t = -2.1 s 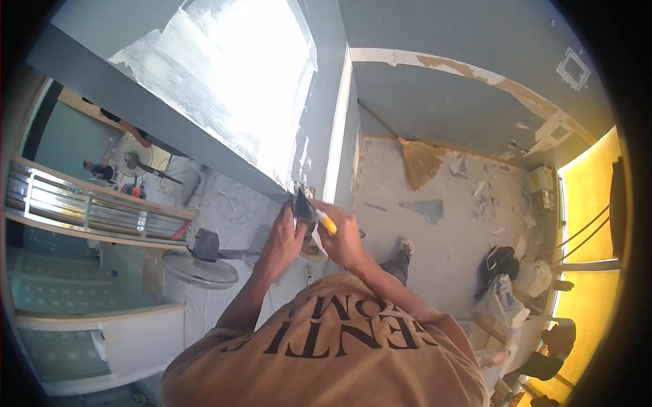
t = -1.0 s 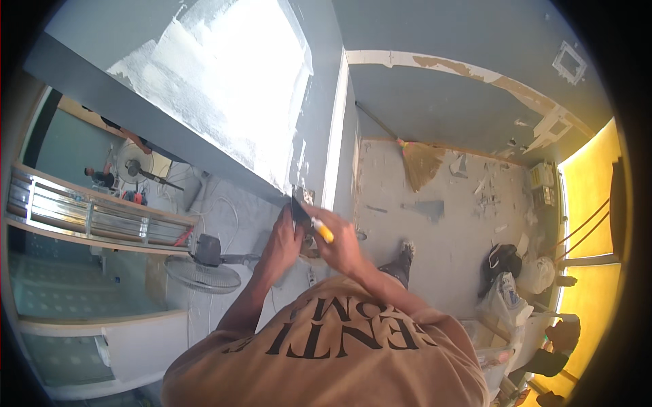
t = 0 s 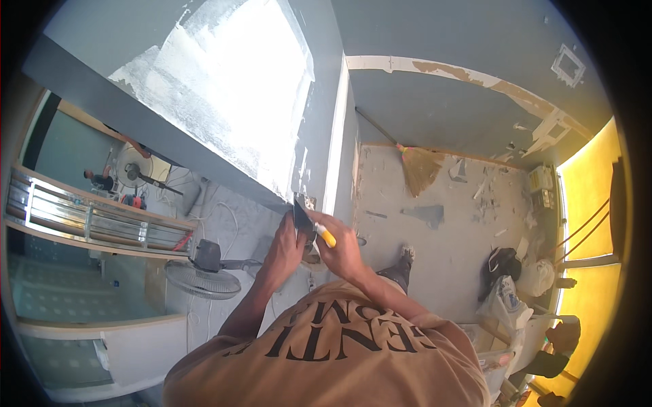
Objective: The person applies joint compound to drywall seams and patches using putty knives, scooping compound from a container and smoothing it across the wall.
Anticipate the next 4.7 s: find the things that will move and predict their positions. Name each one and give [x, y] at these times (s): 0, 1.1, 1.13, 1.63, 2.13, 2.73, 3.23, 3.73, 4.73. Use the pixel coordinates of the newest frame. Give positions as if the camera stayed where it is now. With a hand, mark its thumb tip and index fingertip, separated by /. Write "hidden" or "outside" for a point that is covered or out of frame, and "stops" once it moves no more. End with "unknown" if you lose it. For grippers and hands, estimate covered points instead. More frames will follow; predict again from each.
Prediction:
wide skimming blade with yellow grip: [317, 226] [318, 214] [318, 218] [318, 219] [319, 214] [321, 216] [331, 220] [320, 224] [319, 217]
putty knife with white handle: [300, 218] [301, 214] [300, 216] [301, 215] [300, 214] [302, 214] [301, 210] [290, 199] [292, 193]
left hand: [302, 229]/[296, 213] [302, 229]/[295, 212] [302, 229]/[296, 212] [302, 229]/[295, 210] [302, 228]/[295, 212] [303, 229]/[296, 213] [302, 225]/[296, 218] [299, 214]/[292, 211] [298, 210]/[294, 216]
right hand: [323, 235]/[311, 209] [324, 230]/[313, 208] [325, 231]/[313, 209] [325, 228]/[313, 204] [326, 230]/[314, 206] [326, 229]/[316, 205] [337, 227]/[327, 208] [324, 235]/[317, 211] [326, 230]/[315, 207]

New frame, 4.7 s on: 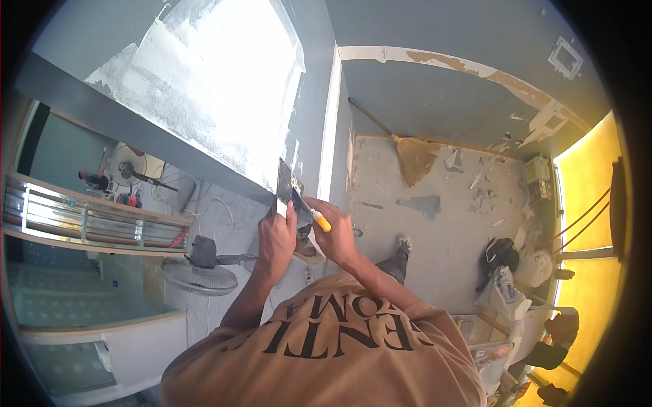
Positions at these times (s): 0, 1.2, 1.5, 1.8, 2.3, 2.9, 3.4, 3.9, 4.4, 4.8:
wide skimming blade with yellow grip: [313, 213] [312, 208] [312, 214] [312, 201] [311, 196] [312, 198] [311, 195] [310, 202] [313, 214] [316, 206]
right hand: [320, 226]/[308, 203] [318, 216]/[307, 196] [319, 218]/[308, 198] [319, 213]/[309, 195] [318, 208]/[308, 189] [317, 211]/[308, 192] [316, 207]/[306, 187] [316, 211]/[307, 194] [318, 222]/[309, 203] [320, 222]/[312, 203]

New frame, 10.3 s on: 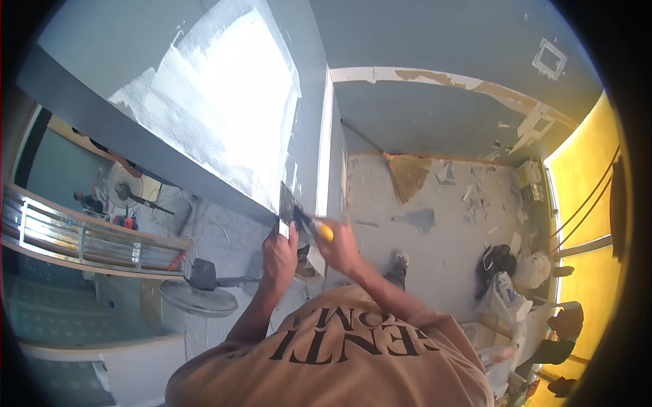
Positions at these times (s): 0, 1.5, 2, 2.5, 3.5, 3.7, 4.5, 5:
wide skimming blade with yellow grip: [316, 224] [307, 218] [448, 240] [478, 274] [397, 104] [347, 91] [446, 100] [418, 82]
putty knife with white handle: [286, 209] [282, 207] [344, 240] [341, 291] [389, 278] [438, 268] [459, 257] [452, 266]
left hand: [293, 228]/[290, 228] [291, 223]/[286, 231] [339, 249]/[328, 254] [344, 297]/[332, 296] [391, 277]/[387, 280] [440, 269]/[439, 272] [463, 254]/[466, 259] [453, 267]/[456, 272]
right hand: [320, 235]/[312, 219] [311, 227]/[305, 208] [447, 240]/[450, 243] [488, 268]/[489, 265] [397, 115]/[393, 115] [359, 98]/[353, 96] [452, 107]/[448, 107] [426, 87]/[417, 85]

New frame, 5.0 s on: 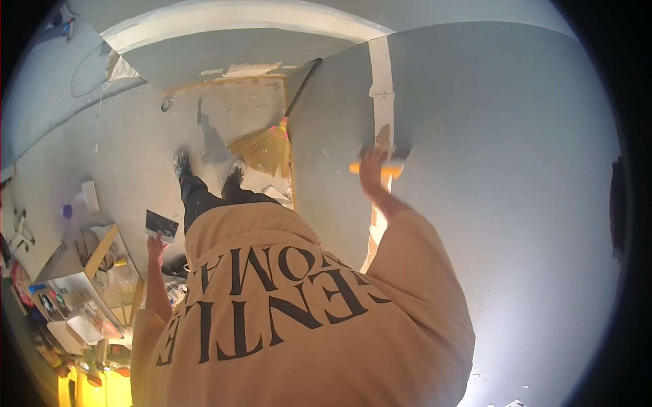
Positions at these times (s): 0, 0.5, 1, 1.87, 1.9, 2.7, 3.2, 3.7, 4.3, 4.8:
wide skimming blade with yellow grip: [380, 163] [331, 260] [232, 283] [228, 313] [230, 314] [352, 323] [338, 285] [346, 273] [329, 284] [322, 275]
putty knife with white handle: [161, 227] [151, 206] [140, 115] [238, 182] [239, 182] [303, 176] [344, 190] hidden hidden hidden
left hand: [158, 229]/[158, 234] [147, 216]/[143, 214] [142, 117]/[142, 112] [242, 183]/[243, 176] [240, 183]/[241, 176] [298, 179]/[296, 167] [340, 190]/[338, 179] [335, 195]/[334, 182] [327, 200]/[325, 187] [319, 204]/[317, 192]
right hand: [373, 172]/[375, 160] [316, 258]/[319, 254] [221, 285]/[227, 285] [225, 312]/[226, 311] [228, 314]/[229, 312] [346, 319]/[350, 322] [335, 283]/[341, 285] [340, 273]/[346, 277] [331, 279]/[332, 280] [325, 278]/[325, 277]

